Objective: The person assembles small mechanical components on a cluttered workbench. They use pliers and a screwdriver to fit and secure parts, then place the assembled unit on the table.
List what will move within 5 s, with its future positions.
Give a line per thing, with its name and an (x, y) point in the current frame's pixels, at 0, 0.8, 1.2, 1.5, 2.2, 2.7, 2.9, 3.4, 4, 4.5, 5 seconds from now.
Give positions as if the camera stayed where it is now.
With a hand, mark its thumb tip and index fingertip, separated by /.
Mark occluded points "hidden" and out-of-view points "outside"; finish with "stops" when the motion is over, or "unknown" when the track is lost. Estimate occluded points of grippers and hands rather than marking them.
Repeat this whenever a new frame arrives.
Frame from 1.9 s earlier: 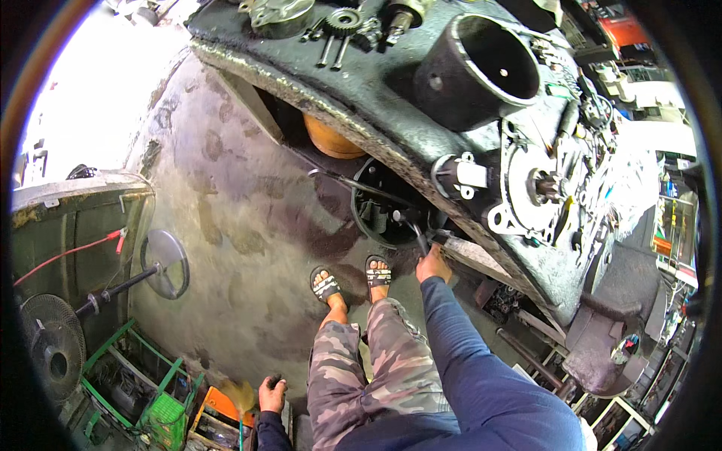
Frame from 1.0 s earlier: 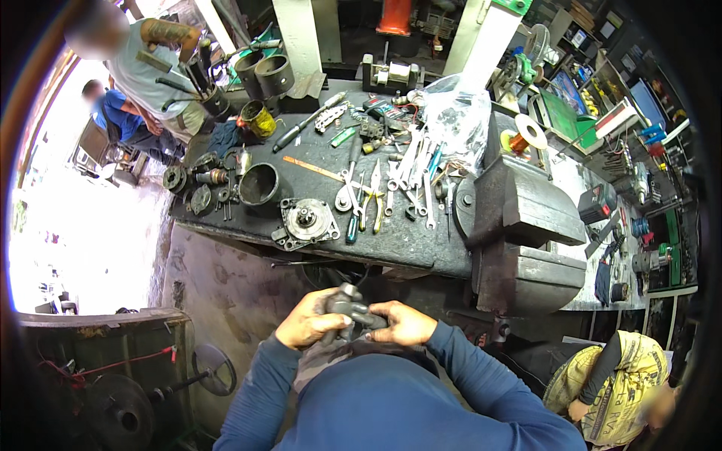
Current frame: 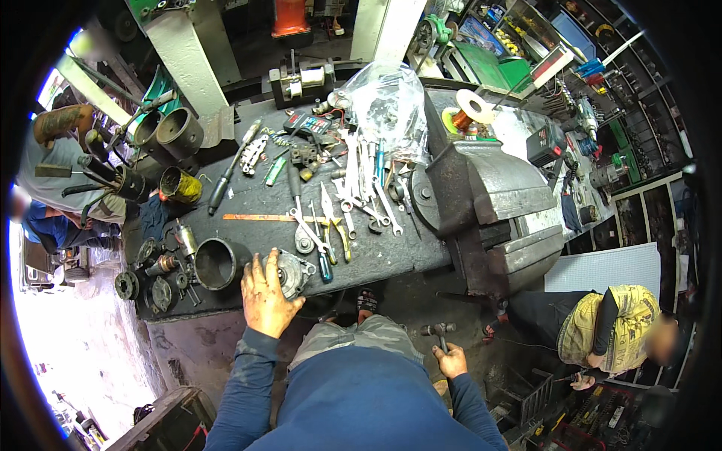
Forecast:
ball-peen hammer: (443, 344) (452, 337) (456, 327) (452, 327) (440, 318) (444, 328) (445, 327) (445, 325) (350, 269) (302, 249) (329, 244)
short steel socket: hidden hidden (384, 163) (323, 205) (259, 279) (263, 275) (263, 276) (266, 276) (273, 270) stops
left hand: (300, 299)/(274, 252) (382, 166)/(377, 163) (385, 167)/(381, 158) (343, 217)/(333, 204) (262, 290)/(256, 270) (270, 282)/(264, 260) (270, 284)/(262, 267) (279, 283)/(262, 263) (284, 275)/(254, 260) (289, 274)/(259, 256) (289, 276)/(265, 256)
right hand: (433, 347)/(439, 352) (444, 344)/(450, 345) (447, 328)/(453, 328) (445, 333)/(448, 333) (432, 326)/(440, 324) (437, 337)/(442, 337) (438, 336)/(444, 335) (441, 334)/(448, 332) (346, 279)/(356, 268) (308, 260)/(308, 246) (329, 255)/(340, 247)

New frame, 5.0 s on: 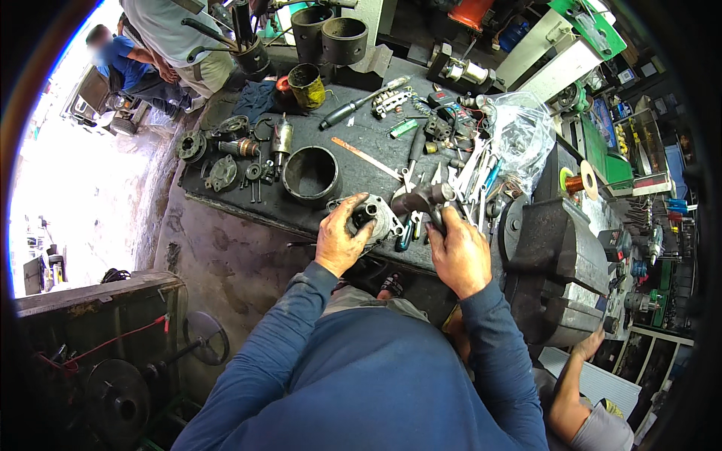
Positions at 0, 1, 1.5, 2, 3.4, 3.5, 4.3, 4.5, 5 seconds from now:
ball-peen hammer: (437, 218) (413, 203) (403, 201) (445, 220) (427, 204) (442, 225) (447, 274) (445, 271) (446, 261)
short steel socket: (367, 212) (352, 201) (354, 203) (361, 200) (370, 206) (353, 187) (353, 227) (351, 224) (353, 221)
left hand: (372, 225)/(363, 194) (362, 208)/(358, 191) (360, 212)/(357, 195) (366, 211)/(367, 195) (373, 215)/(371, 199) (358, 199)/(362, 188) (355, 235)/(353, 218) (356, 234)/(353, 215) (361, 230)/(355, 211)
right hand: (431, 227)/(444, 225) (408, 212)/(419, 200) (410, 216)/(417, 213) (440, 229)/(451, 225) (432, 219)/(437, 207) (439, 234)/(449, 227) (440, 281)/(450, 275) (440, 279)/(449, 273) (440, 269)/(448, 259)

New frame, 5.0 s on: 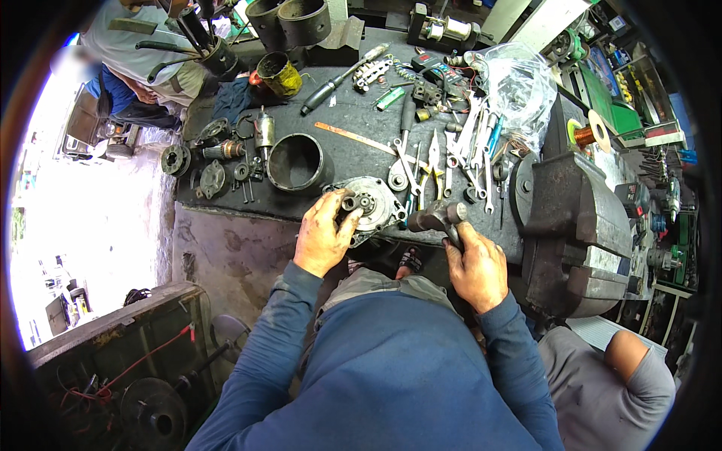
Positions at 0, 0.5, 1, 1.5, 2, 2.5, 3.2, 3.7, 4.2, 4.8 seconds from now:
ball-peen hammer: (453, 235) (401, 200) (411, 195) (434, 214) (482, 256) (476, 305) (480, 312) (476, 309) (473, 308) (478, 299)
short steel socket: (349, 205) (352, 202) (357, 199) (349, 197) (344, 169) hidden hidden hidden hidden hidden
long dark steel socket: hidden hidden hidden hidden hidden hidden hidden hidden (492, 125) (516, 163)
left hand: (358, 213)/(349, 194) (359, 210)/(354, 193) (359, 209)/(353, 191) (355, 205)/(348, 189) (357, 181)/(343, 174) (449, 157)/(438, 143) (491, 158)/(470, 144) (481, 122)/(485, 101) (495, 143)/(492, 123) (501, 183)/(501, 157)
right hand: (448, 244)/(456, 233) (414, 210)/(410, 200) (422, 204)/(418, 194) (440, 228)/(440, 216) (480, 264)/(485, 254) (472, 313)/(478, 307) (478, 321)/(482, 313) (473, 316)/(476, 306) (471, 314)/(475, 307) (473, 306)/(478, 300)

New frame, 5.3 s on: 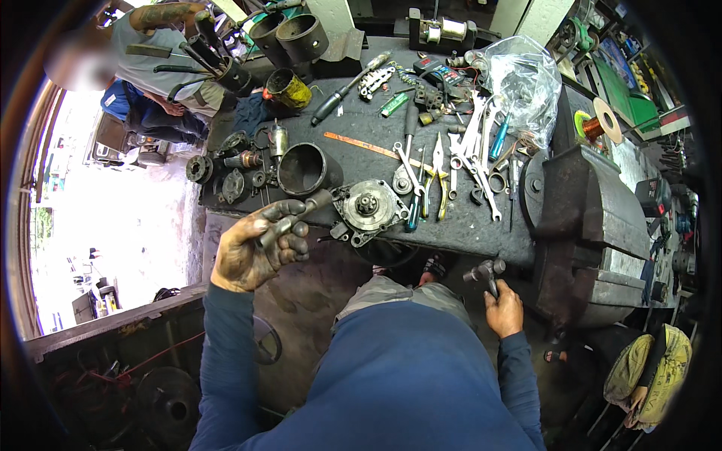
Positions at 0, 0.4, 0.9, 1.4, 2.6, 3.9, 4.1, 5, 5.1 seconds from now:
ball-peen hammer: (493, 288) (492, 284) (496, 291) (493, 273) (511, 255) (524, 137) (516, 139) (514, 155) (514, 155)
long dark steel socket: (296, 218) (317, 189) (343, 187) (353, 190) (347, 124) (322, 256) (337, 236) (318, 242) (323, 231)
left hand: (258, 226)/(302, 202) (331, 190)/(327, 181) (355, 187)/(351, 180) (364, 196)/(359, 184) (348, 107)/(351, 112) (334, 262)/(329, 246) (350, 240)/(345, 221) (331, 242)/(322, 233) (335, 233)/(327, 222)
right hand: (487, 294)/(495, 290) (486, 292)/(493, 285) (489, 297)/(497, 292) (487, 281)/(495, 274) (501, 265)/(508, 261) (525, 150)/(530, 137) (511, 161)/(517, 143) (390, 81)/(394, 74) (401, 73)/(408, 68)

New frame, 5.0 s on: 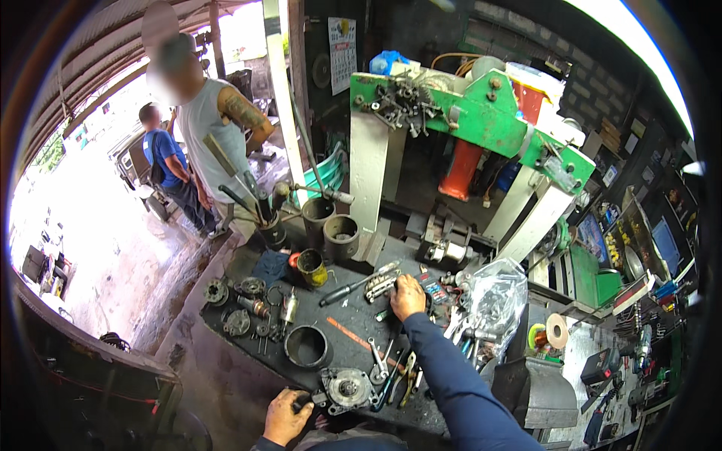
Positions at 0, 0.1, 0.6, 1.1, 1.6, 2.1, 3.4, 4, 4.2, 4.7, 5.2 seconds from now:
long dark steel socket: (301, 401) (308, 396) (331, 375) (320, 378) (334, 387) stops
thin metal pick tool: hidden (407, 281) (373, 378) (391, 409) (388, 401) (364, 392) (367, 396) (358, 396) (356, 396) (364, 398) (357, 397)
left hand: (312, 405)/(306, 396) (318, 401)/(314, 391) (344, 381)/(348, 376) (331, 383)/(330, 380) (344, 398)/(344, 381) (345, 394)/(349, 382) (352, 398)/(347, 384) (351, 396)/(342, 388) stops
right hand: (392, 288)/(397, 283) (403, 286)/(409, 282) (360, 378)/(368, 380) (400, 413)/(403, 409) (381, 400)/(385, 399) (364, 395)/(365, 390) (366, 398)/(368, 392) (358, 404)/(361, 395) (355, 403)/(358, 395) (364, 404)/(364, 399) (357, 408)/(358, 400)

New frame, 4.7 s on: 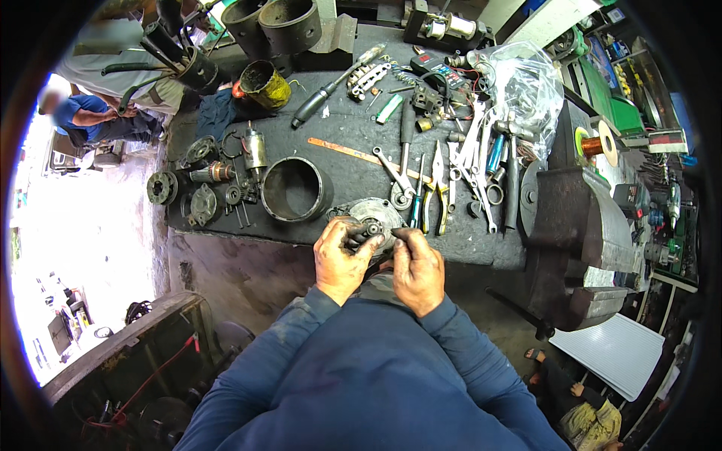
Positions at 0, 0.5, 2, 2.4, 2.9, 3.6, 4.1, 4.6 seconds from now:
thin metal pick tool: (391, 235) (383, 236) (381, 235) (380, 236) (377, 240) hidden hidden hidden
orange hacksaw blade: (361, 156) (361, 156) (361, 156) (361, 156) (361, 156) (361, 156) (331, 148) (366, 145)
ratchet wrench with dark handle: (405, 154) (405, 154) (405, 154) (405, 154) (405, 154) (405, 154) (405, 154) (408, 170)
right hand: (395, 243)/(392, 235) (387, 252)/(386, 239) (382, 248)/(381, 236) (379, 244)/(379, 237) (374, 243)/(377, 239) (360, 157)/(361, 153) (342, 154)/(345, 140) (345, 140)/(343, 127)

